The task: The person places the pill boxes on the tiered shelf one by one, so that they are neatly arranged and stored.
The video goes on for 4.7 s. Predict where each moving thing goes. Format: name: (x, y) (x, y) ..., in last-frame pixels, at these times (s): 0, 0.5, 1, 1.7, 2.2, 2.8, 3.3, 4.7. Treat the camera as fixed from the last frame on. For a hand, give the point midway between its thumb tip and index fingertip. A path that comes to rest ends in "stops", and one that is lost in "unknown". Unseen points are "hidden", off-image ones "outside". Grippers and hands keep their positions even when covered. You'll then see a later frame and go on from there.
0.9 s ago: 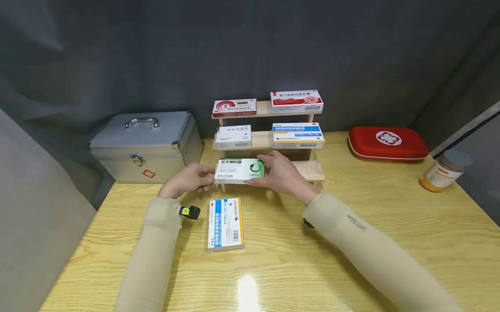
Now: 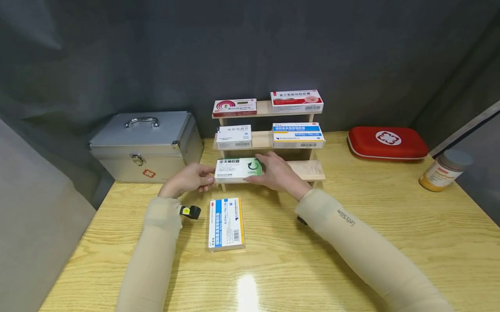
white, blue and yellow pill box: (226, 224) (226, 224) (226, 224) (226, 224) (225, 224) (247, 233) (284, 238) (302, 174)

